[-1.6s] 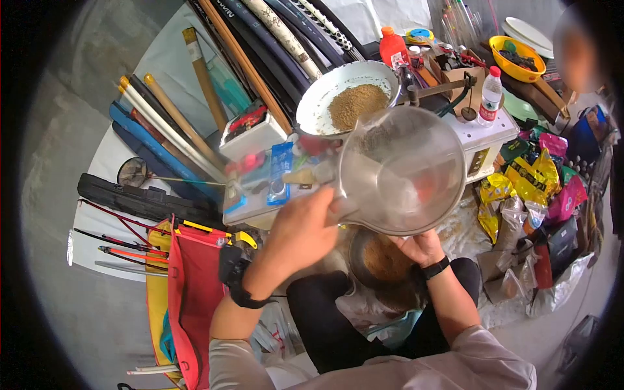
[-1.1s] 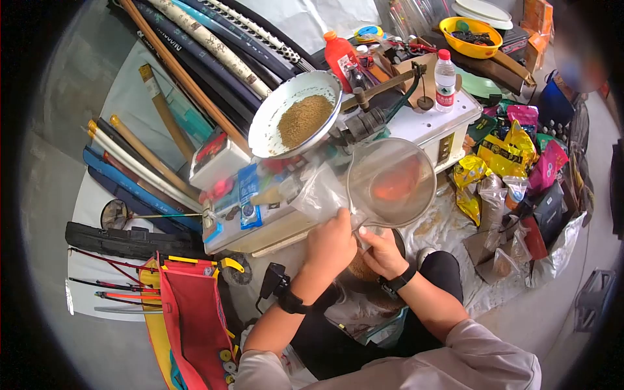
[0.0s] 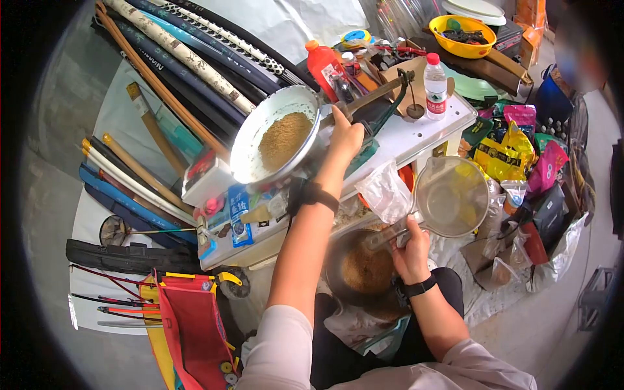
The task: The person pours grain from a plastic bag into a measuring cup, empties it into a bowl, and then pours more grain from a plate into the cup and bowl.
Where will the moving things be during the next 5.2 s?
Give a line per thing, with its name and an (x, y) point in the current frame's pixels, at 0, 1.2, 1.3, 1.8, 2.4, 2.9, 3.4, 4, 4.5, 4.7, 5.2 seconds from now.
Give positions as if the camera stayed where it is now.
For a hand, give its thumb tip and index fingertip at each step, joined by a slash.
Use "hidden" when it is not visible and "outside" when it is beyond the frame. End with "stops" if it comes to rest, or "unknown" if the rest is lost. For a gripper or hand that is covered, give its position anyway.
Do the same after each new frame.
clear plastic measuring cup: (449, 196) (448, 191) (448, 192) (406, 206) (322, 247) (293, 314) (305, 329) (333, 316) (306, 311) (297, 301) (292, 277)
small clear plastic bag: (386, 193) (384, 194) (384, 196) (341, 225) (295, 293) (362, 334) (324, 369) (329, 349) (381, 307) (391, 289) (357, 198)
sliding metal scale weight: (343, 110) (370, 100) (368, 97) (368, 97) hidden hidden hidden hidden hidden hidden hidden
left hand: (358, 126)/(330, 108) (379, 132)/(368, 111) (376, 166)/(372, 144) (328, 273)/(322, 254) (316, 330)/(308, 327) (310, 363)/(303, 366) (318, 377)/(315, 370) (337, 367)/(335, 357) (320, 360)/(316, 360) (312, 353)/(308, 351) (297, 330)/(295, 323)
right hand: (411, 216)/(402, 212) (413, 215)/(405, 211) (412, 217)/(405, 212) (367, 246)/(363, 235) (342, 310)/(335, 298) (399, 368)/(378, 345) (349, 368)/(333, 371) (328, 345)/(352, 340) (399, 300)/(387, 280) (399, 243)/(400, 255) (307, 129)/(321, 138)

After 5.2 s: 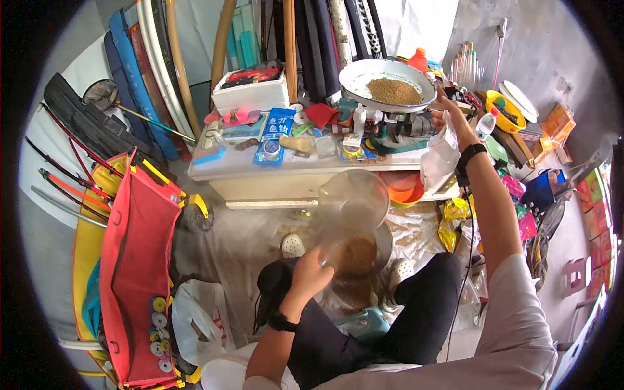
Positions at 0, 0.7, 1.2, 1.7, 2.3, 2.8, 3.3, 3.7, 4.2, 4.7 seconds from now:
clear plastic measuring cup: (352, 203) (364, 217) (361, 232) (361, 232) (356, 231) (363, 231) stops
small clear plastic bag: (440, 159) (431, 141) (461, 274) (431, 283) (417, 257) stops
white enamel plate: (387, 86) (394, 76) (429, 190) (425, 198) (402, 180) stops
right hand: (443, 96)/(435, 109) (431, 96)/(426, 100) (473, 224)/(468, 227) (444, 241)/(440, 242) (422, 221)/(420, 218) stops

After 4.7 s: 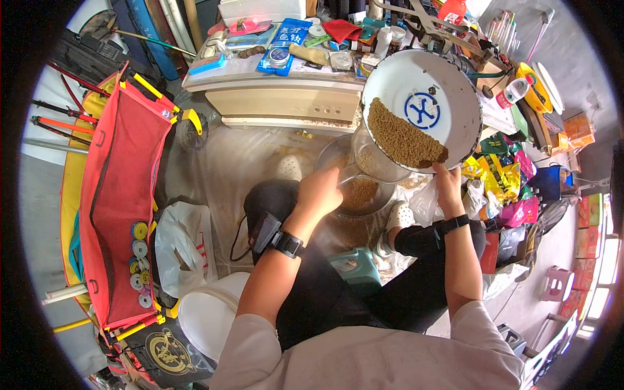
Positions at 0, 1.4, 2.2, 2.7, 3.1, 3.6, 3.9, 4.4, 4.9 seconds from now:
clear plastic measuring cup: (375, 158) (376, 160) (376, 161) (376, 162) (376, 163) (377, 163) (377, 164) (376, 166) (375, 171)

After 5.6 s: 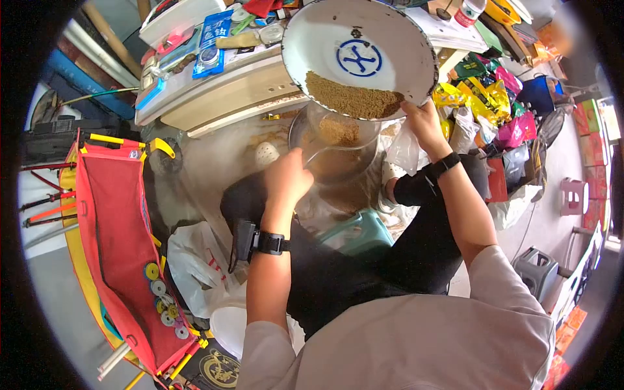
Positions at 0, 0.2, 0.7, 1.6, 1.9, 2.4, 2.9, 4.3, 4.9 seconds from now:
small clear plastic bag: (404, 149) (406, 147) (404, 148) (404, 144) (403, 144) (401, 145) (399, 145) (392, 17) (398, 89)
white enamel plate: (359, 58) (358, 59) (357, 61) (354, 63) (350, 70) (344, 79) (342, 86) outside outside
left hand: (300, 169)/(299, 159) (299, 169)/(298, 161) (300, 169)/(298, 164) (300, 170)/(298, 166) (300, 169)/(298, 165) (300, 171)/(298, 166) (300, 171)/(298, 166) (296, 170)/(293, 164) (293, 175)/(293, 170)
right hand: (402, 103)/(402, 90) (403, 103)/(403, 90) (406, 101)/(405, 90) (408, 97)/(407, 89) (408, 96)/(407, 87) (408, 96)/(409, 81) (410, 101)/(409, 85) outside (422, 80)/(426, 72)

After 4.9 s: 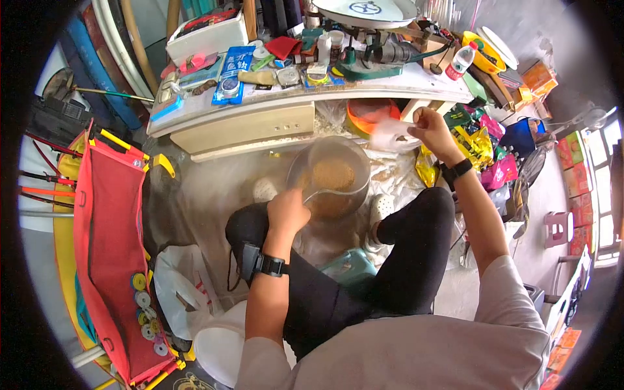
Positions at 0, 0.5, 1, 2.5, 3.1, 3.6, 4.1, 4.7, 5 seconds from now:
clear plastic measuring cup: (336, 169) (333, 163) (340, 167) (378, 210) (379, 213) (379, 215) (379, 216) (380, 218) (380, 221)
small clear plastic bag: (393, 136) (386, 155) (374, 127) (361, 171) (364, 182) (365, 187) (362, 192) stops
left hand: (298, 205)/(298, 200) (295, 202)/(294, 195) (295, 208)/(294, 201) (309, 234)/(307, 225) (312, 238)/(314, 232) (312, 240)/(316, 236) (316, 241)/(321, 237) (317, 243)/(315, 236) (316, 245)/(314, 236)
right hand: (414, 129)/(417, 123) (406, 141)/(398, 140) (386, 137)/(380, 120) (381, 169)/(361, 169) (377, 177)/(360, 179) (374, 181)/(359, 183) (374, 184)/(359, 189) (373, 188)/(358, 193) (375, 190)/(359, 196)

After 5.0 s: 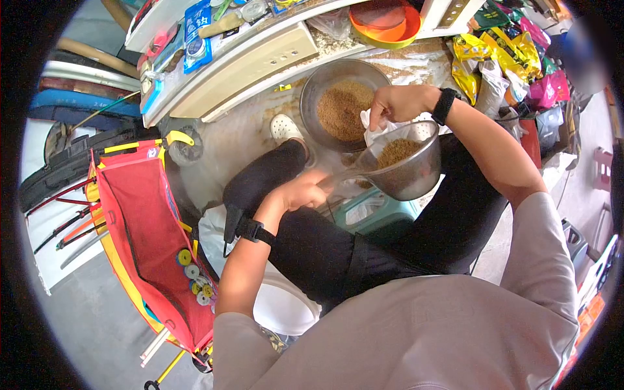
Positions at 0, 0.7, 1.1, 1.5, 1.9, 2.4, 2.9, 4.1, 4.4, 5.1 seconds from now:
clear plastic measuring cup: (401, 162) (402, 167) (403, 169) (403, 169) (403, 171) (402, 172) (403, 174) (406, 177) (409, 179) (410, 182)
small clear plastic bag: (376, 130) (376, 139) (374, 139) (375, 139) (374, 141) (377, 144) (378, 143) (379, 147) (379, 150) (381, 155)
left hand: (321, 201)/(319, 191) (322, 204)/(320, 195) (322, 205)/(323, 195) (324, 204)/(323, 194) (323, 205)/(324, 195) (323, 207)/(324, 196) (323, 209)/(323, 197) (321, 211)/(324, 200) (323, 213)/(328, 204) (325, 217)/(333, 211)
right hand: (393, 117)/(373, 129) (393, 129)/(375, 141) (393, 132)/(377, 142) (391, 136)/(377, 143) (394, 134)/(377, 145) (392, 139)/(380, 146) (392, 139)/(381, 147) (394, 139)/(380, 153) (393, 141)/(379, 154) (394, 147)/(381, 156)

